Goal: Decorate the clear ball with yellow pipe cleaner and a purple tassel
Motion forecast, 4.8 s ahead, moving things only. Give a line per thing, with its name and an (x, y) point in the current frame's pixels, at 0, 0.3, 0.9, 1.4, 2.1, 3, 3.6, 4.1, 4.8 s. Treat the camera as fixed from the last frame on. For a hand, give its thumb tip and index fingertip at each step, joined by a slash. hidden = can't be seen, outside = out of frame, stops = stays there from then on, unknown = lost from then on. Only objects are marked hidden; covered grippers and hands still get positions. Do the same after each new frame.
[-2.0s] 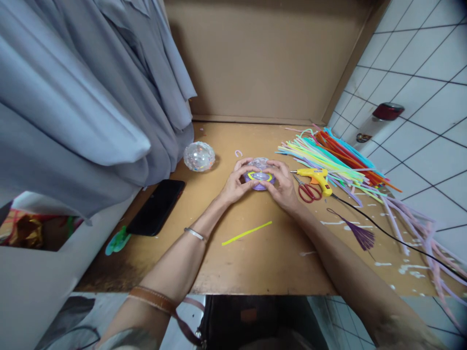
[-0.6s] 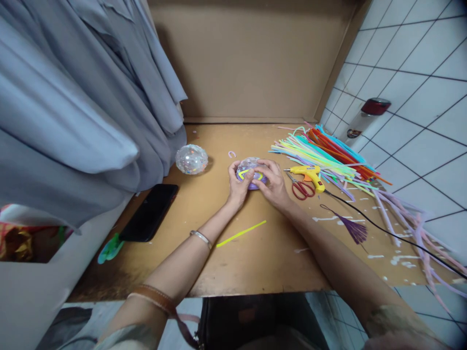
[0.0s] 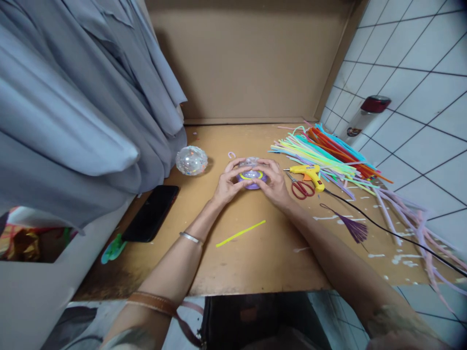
left hand: (252, 182)/(251, 169) (252, 181)/(251, 170) (247, 169)/(239, 161) (251, 172)/(239, 160) (251, 179)/(252, 169) (250, 172)/(241, 162) (252, 164)/(243, 162) stops

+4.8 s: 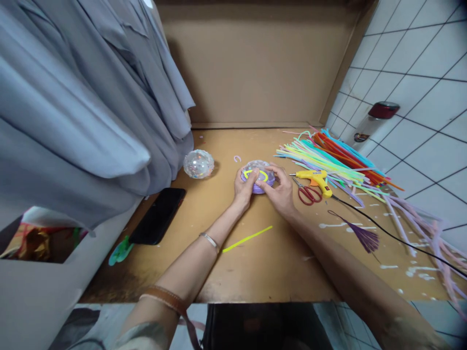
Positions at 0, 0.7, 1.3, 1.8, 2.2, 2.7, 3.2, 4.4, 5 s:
clear ball wrapped in purple pipe cleaner: (258, 177) (250, 176) stops
yellow pipe cleaner loop: (255, 175) (244, 175) (239, 174) (237, 172) (240, 172) stops
yellow hot glue gun: (315, 178) (315, 178) (313, 177) (292, 163) (279, 170) (275, 171) (277, 169) (278, 166) (306, 162)
left hand: (257, 169)/(251, 167) (243, 168)/(243, 165) (234, 165)/(242, 164) (231, 163)/(241, 163) (235, 163)/(244, 163) stops
right hand: (258, 180)/(263, 170) (286, 169)/(293, 163) (309, 181)/(328, 173) (289, 169)/(312, 147) (280, 173)/(299, 150) (278, 173)/(292, 152) (277, 173)/(291, 151) (278, 172)/(287, 152) (301, 166)/(319, 157)

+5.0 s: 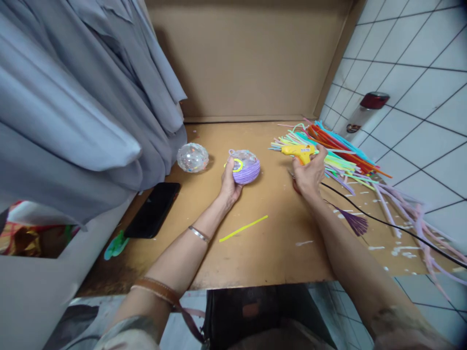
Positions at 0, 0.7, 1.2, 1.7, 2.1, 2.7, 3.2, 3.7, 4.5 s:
clear ball wrapped in purple pipe cleaner: (246, 167) (251, 170) (256, 174) stops
yellow pipe cleaner loop: (236, 165) (244, 169) (253, 173) stops
yellow hot glue gun: (300, 152) (306, 170) stops
left hand: (232, 156)/(238, 155) (243, 160)/(244, 159) (257, 166)/(248, 162) stops
right hand: (295, 157)/(313, 147) (271, 162)/(274, 155) (257, 172)/(262, 161) (259, 174)/(263, 160) stops

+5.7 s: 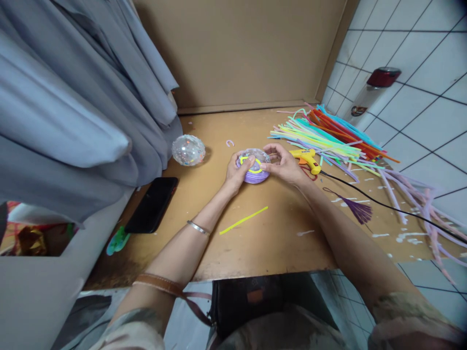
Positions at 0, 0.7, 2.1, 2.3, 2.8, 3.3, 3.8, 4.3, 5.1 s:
left hand: (254, 157)/(247, 154) (248, 154)/(247, 153) (243, 157)/(245, 162) (242, 156)/(246, 160) (249, 158)/(252, 157) (258, 165)/(250, 155) (258, 165)/(250, 155) (255, 163)/(251, 155) (251, 162)/(257, 152)

